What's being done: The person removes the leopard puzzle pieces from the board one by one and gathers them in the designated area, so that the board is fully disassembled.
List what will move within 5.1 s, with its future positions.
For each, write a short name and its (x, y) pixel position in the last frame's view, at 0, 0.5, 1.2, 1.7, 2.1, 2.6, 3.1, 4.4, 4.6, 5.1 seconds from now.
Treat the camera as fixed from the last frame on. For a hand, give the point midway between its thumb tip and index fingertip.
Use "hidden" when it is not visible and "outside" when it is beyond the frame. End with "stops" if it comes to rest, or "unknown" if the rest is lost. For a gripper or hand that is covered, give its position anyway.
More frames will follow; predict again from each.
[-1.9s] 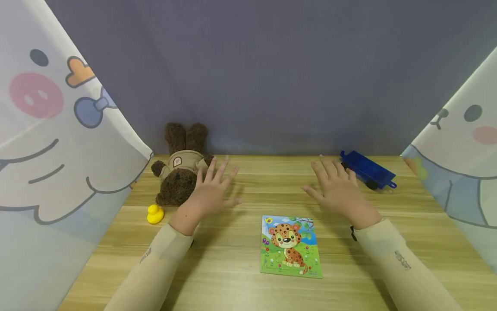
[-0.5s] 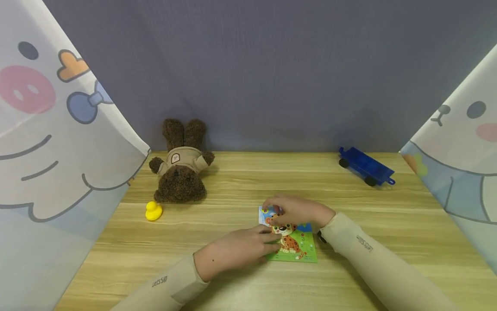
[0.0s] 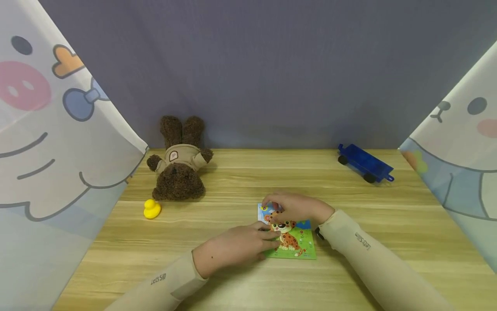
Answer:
puzzle piece with sky and yellow bird: (268, 210) (268, 211) (269, 211) (268, 210) (269, 210) (270, 209) (271, 210) (323, 211) stops
right hand: (266, 218) (266, 218) (266, 218) (265, 217) (264, 216) (266, 213) (269, 210) (321, 209) stops

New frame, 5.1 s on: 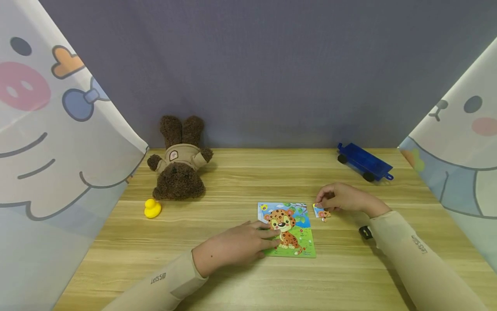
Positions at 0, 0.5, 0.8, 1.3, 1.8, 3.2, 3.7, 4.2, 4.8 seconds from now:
right hand: (320, 208) (319, 204) (307, 204) (278, 209) (275, 212) (275, 212) (275, 212) (275, 209) (275, 205)

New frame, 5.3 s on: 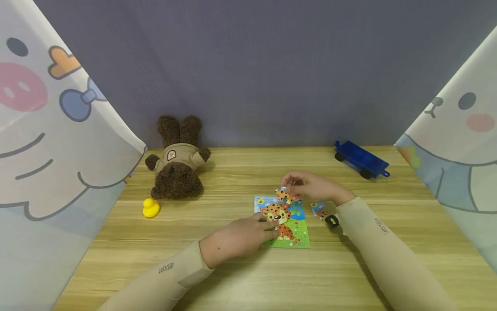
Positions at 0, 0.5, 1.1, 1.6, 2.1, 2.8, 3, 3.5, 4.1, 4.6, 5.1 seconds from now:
puzzle piece with leopard forehead: (287, 194) (321, 189) (338, 205) (335, 208) (329, 209) stops
left hand: (274, 245) (273, 245) (274, 245) (274, 245) (274, 245) (274, 245) (273, 246) (270, 243) (264, 239) stops
right hand: (285, 190) (323, 184) (338, 199) (335, 205) (325, 205) (327, 203) (326, 201) (307, 195) (281, 207) stops

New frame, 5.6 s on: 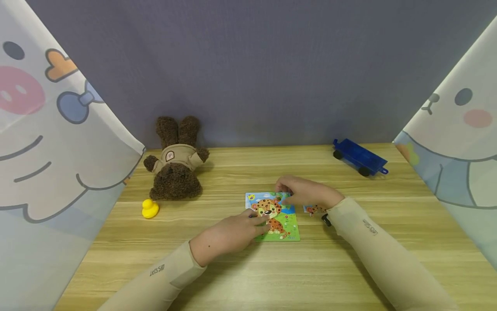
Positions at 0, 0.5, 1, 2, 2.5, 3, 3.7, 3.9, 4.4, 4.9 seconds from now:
puzzle piece with tree and blue water: (285, 200) (286, 198) (310, 188) (351, 206) stops
left hand: (262, 239) (263, 238) (263, 238) (263, 238) (263, 239) (263, 238) (252, 219) stops
right hand: (279, 202) (283, 195) (309, 185) (351, 202) (349, 204) (346, 196) (277, 211) (263, 220) (258, 217) (257, 219)

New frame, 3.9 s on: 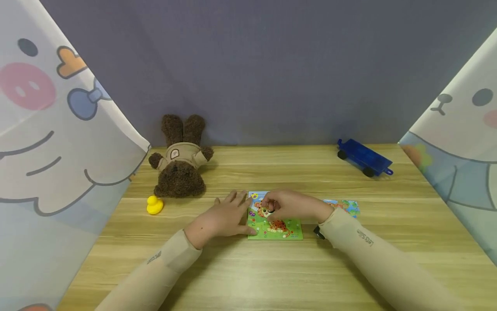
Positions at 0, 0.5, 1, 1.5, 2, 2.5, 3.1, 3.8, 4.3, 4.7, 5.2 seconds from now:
puzzle piece with flowers and leopard cheek: (257, 213) (258, 212) (258, 211) (258, 210) (258, 210) (259, 209) (260, 209) (289, 199) (317, 221) (319, 222) (320, 224)
right hand: (265, 219) (261, 216) (260, 218) (260, 219) (260, 218) (261, 213) (260, 210) (289, 195) (318, 218) (320, 221) (323, 219)

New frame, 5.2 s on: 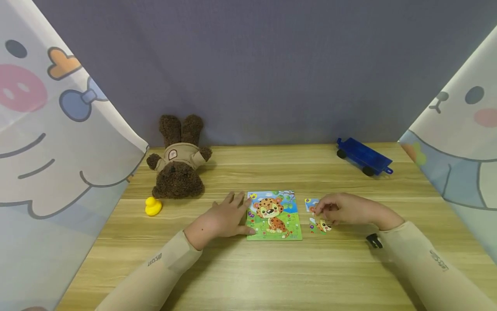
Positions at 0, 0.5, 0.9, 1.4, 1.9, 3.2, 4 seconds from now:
puzzle piece with leopard nose: (273, 213) (273, 213) (273, 213) (272, 213) (272, 213) (270, 211) (281, 206)
right hand: (322, 219) (299, 214) (276, 213) (271, 215) (267, 215) (267, 214) (278, 204)

